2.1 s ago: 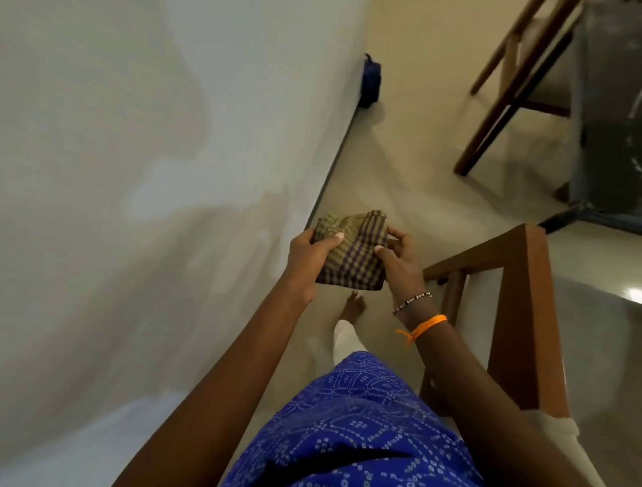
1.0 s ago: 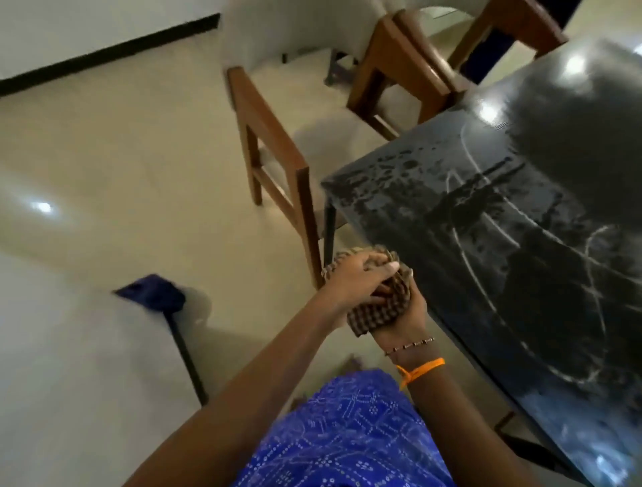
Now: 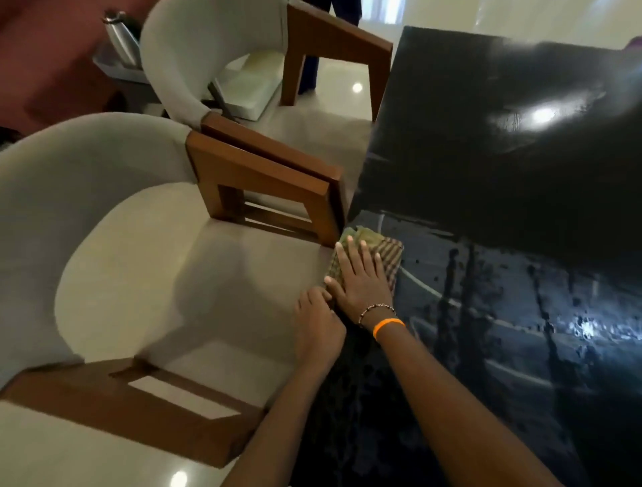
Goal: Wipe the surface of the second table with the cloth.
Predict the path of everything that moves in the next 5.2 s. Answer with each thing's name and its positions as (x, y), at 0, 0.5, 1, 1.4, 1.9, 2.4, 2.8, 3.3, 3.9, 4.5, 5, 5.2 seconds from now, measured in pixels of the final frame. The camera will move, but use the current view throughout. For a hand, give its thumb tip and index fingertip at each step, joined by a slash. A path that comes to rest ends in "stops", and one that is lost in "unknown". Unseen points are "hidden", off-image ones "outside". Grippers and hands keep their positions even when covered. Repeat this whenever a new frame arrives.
checkered cloth: (367, 259) (386, 163) (387, 182) (482, 226) (413, 231) (594, 263) outside outside outside (584, 299) (371, 251) (363, 222)
left hand: (330, 312)/(329, 300) (371, 251)/(349, 230) (358, 254)/(347, 222) (396, 297)/(384, 264) (371, 297)/(377, 256) (510, 312)/(519, 273) (567, 320)/(561, 284) (631, 329)/(605, 295) outside/(620, 291) (526, 320)/(534, 290) (349, 306)/(338, 276) (331, 312)/(320, 283)
right hand: (327, 275)/(340, 244) (358, 167)/(364, 144) (362, 194)/(365, 166) (458, 243)/(462, 213) (386, 246)/(392, 218) (572, 282)/(570, 251) outside outside outside (548, 311)/(555, 278) (354, 283)/(350, 253) (352, 252)/(343, 225)

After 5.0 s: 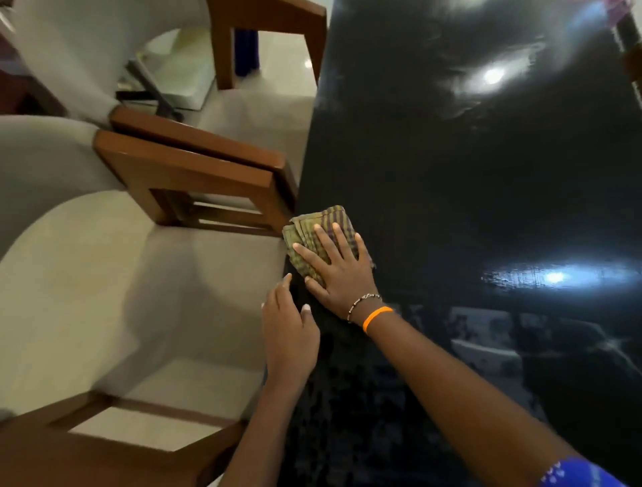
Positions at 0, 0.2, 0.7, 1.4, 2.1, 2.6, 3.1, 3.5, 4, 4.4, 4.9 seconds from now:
checkered cloth: (323, 241) (311, 210) (300, 289) (549, 337) (498, 317) outside outside outside (500, 362) (289, 354) (301, 260)
left hand: (303, 305)/(289, 273) (285, 314)/(271, 284) (263, 343)/(262, 314) (382, 365)/(385, 332) (452, 379)/(457, 353) (635, 441)/(616, 393) outside/(620, 369) (622, 429)/(596, 371) (401, 425)/(383, 383) (257, 427)/(237, 397) (240, 428)/(262, 421)
right hand: (308, 278)/(302, 246) (303, 244)/(291, 215) (286, 333)/(278, 302) (529, 341)/(552, 309) (470, 341)/(465, 306) outside outside outside (463, 377)/(464, 328) (255, 398)/(246, 358) (270, 288)/(266, 258)

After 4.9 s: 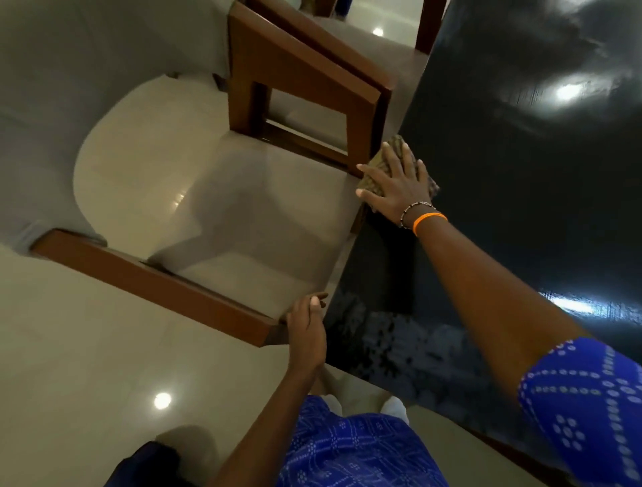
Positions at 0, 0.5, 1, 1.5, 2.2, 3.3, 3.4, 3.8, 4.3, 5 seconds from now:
checkered cloth: (397, 173) (349, 294) (463, 310) (392, 323) (506, 407) (547, 384) (607, 404) outside (470, 294) outside
left hand: (316, 298)/(331, 301) (305, 326)/(319, 332) (319, 336)/(323, 338) (304, 340)/(317, 340) (419, 421)/(420, 408) (497, 464)/(499, 444) (511, 466)/(511, 454) (534, 464)/(556, 464) (456, 353)/(470, 353) (556, 374)/(568, 376)
right hand: (361, 191)/(362, 165) (312, 330)/(313, 293) (436, 327)/(449, 294) (350, 336)/(363, 292) (480, 440)/(475, 392) (514, 398)/(517, 357) (574, 411)/(574, 368) outside (435, 302)/(442, 269) outside

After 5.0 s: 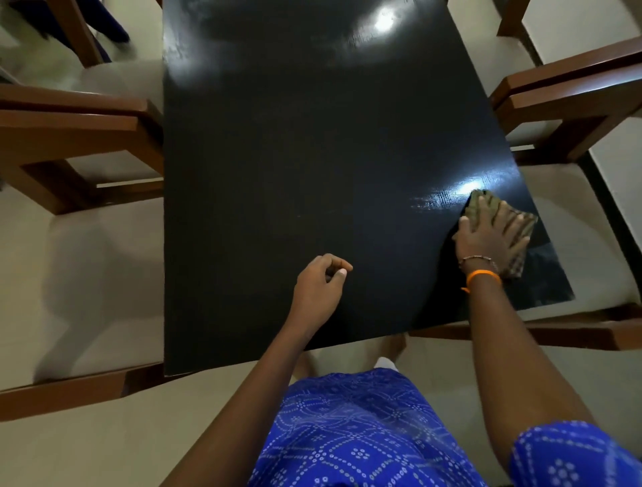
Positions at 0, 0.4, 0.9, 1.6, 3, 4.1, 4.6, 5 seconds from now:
checkered cloth: (500, 230) (408, 217) (503, 161) (547, 271) (558, 285) (332, 341) (283, 346) (240, 351)
left hand: (342, 269)/(351, 265) (396, 248)/(407, 242) (469, 246)/(475, 241) (476, 282)/(486, 278) (444, 375)/(453, 370) (226, 397)/(235, 383) (125, 422)/(136, 409) (106, 438)/(119, 426)
right hand: (461, 221)/(482, 201) (392, 242)/(383, 216) (478, 165)/(483, 140) (518, 278)/(528, 251) (544, 304)/(534, 273) (325, 328)/(353, 330) unknown

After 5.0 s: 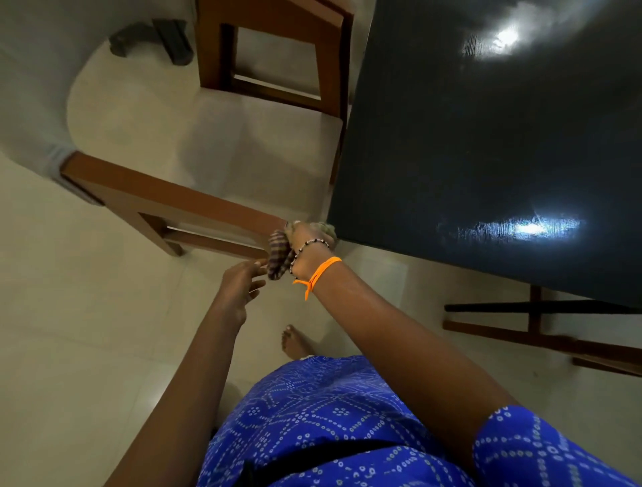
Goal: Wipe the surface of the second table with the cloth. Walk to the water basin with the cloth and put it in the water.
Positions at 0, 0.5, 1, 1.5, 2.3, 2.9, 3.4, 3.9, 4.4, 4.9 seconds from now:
checkered cloth: (382, 244) (339, 226) (426, 240) (583, 276) outside outside outside outside outside outside
left hand: (258, 265)/(268, 261) (296, 266)/(307, 268) (403, 273)/(412, 275) (513, 294)/(514, 292) (631, 331)/(622, 330) outside outside outside outside outside

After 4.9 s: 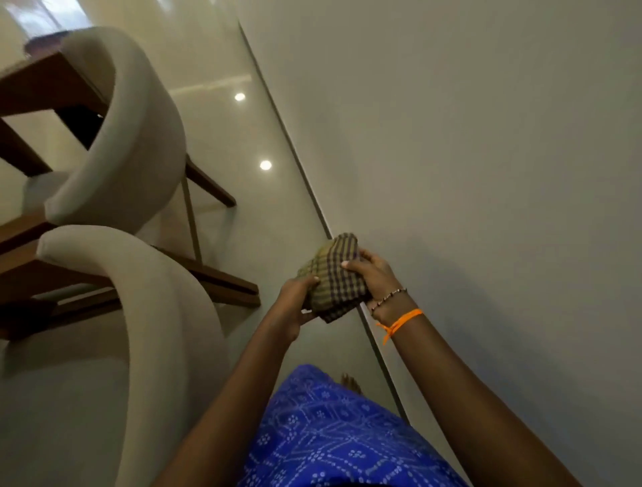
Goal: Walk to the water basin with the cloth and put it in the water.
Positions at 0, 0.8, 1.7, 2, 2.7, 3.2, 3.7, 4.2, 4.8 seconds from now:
checkered cloth: (334, 277) (214, 67) outside outside outside outside outside outside (5, 26)
left hand: (318, 278)/(314, 277) (210, 64)/(216, 66) outside outside outside outside outside outside outside/(20, 23)
right hand: (341, 269)/(343, 258) (226, 61)/(214, 48) outside outside outside outside outside outside (13, 29)/(16, 40)

